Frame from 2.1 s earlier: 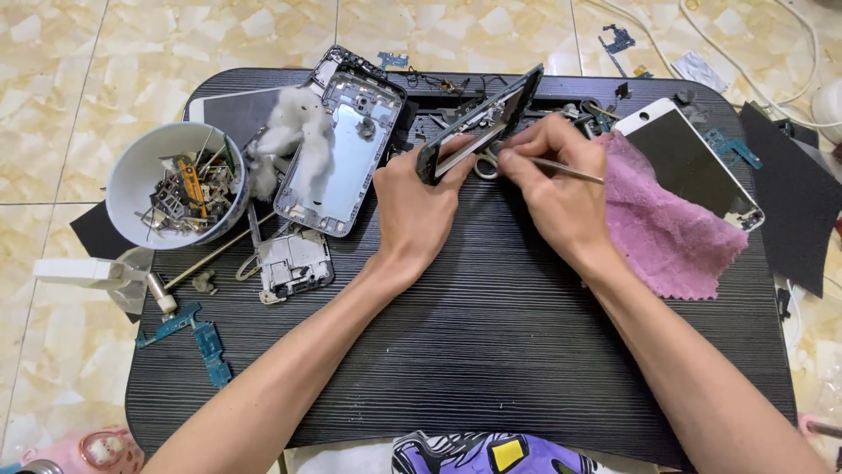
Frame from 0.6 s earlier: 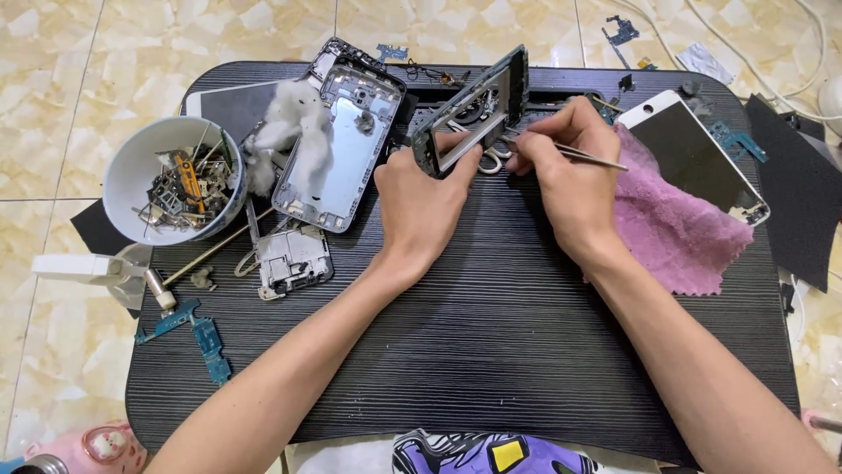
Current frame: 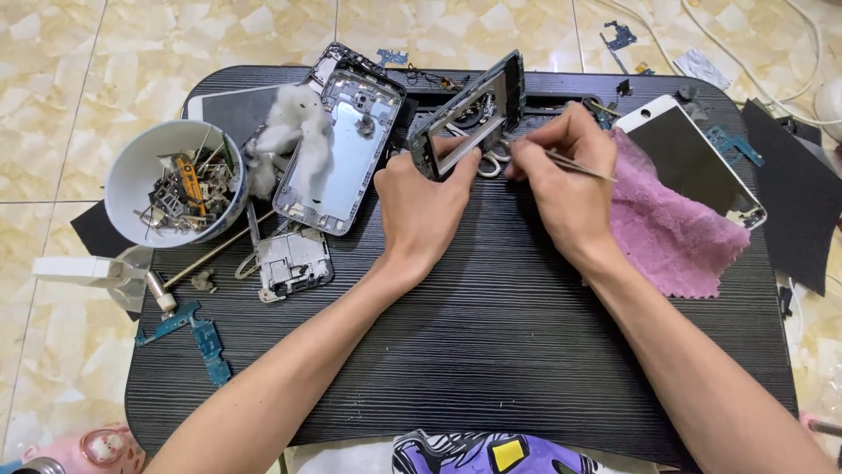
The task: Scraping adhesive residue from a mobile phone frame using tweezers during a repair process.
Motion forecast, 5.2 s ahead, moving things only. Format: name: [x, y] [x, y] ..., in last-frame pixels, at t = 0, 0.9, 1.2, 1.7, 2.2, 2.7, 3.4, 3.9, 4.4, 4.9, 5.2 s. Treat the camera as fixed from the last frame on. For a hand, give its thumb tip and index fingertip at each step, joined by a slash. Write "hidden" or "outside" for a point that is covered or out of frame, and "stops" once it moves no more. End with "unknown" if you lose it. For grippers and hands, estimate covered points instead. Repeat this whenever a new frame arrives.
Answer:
metal tweezers: [559, 159] [561, 157] [565, 152] [576, 152] [573, 142] [558, 157] [555, 159] [559, 155] [565, 151] stops
right hand: [521, 145]/[530, 139] [516, 145]/[528, 145] [521, 140]/[533, 141] [536, 129]/[548, 130] [528, 130]/[547, 126] [521, 138]/[538, 136] [517, 141]/[533, 140] [519, 136]/[535, 136] [520, 134]/[538, 131] [512, 138]/[533, 134] [518, 134]/[538, 131]

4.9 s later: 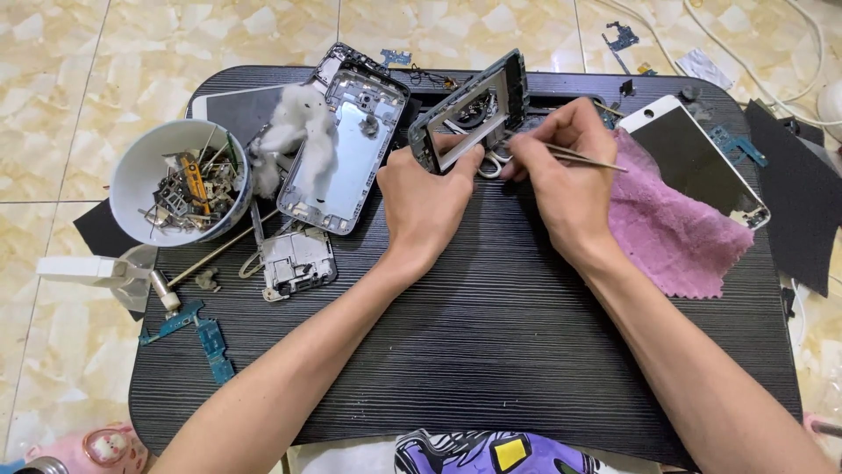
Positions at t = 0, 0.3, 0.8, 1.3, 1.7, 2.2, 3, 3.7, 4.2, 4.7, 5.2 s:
dark hollow phone frame: [470, 112] [471, 112] [473, 113] [481, 116] [486, 121] [488, 122] [485, 120] [478, 117] stops
metal tweezers: [566, 154] [571, 150] [565, 155] [584, 143] [607, 127] [600, 130] [586, 104] [584, 112] [579, 116] [584, 115] [585, 109]
left hand: [468, 149]/[465, 139] [470, 150]/[467, 140] [473, 153]/[474, 145] [474, 155]/[477, 145] [481, 158]/[476, 145] [481, 159]/[476, 147] [483, 157]/[477, 148] [473, 152]/[475, 140] stops
right hand: [516, 138]/[536, 135] [521, 134]/[542, 132] [516, 141]/[534, 139] [530, 132]/[556, 121] [564, 99]/[553, 124] [542, 115]/[555, 132] [537, 117]/[542, 113] [534, 126]/[537, 121] [531, 130]/[535, 123] [535, 126]/[541, 121] [536, 124]/[542, 118]

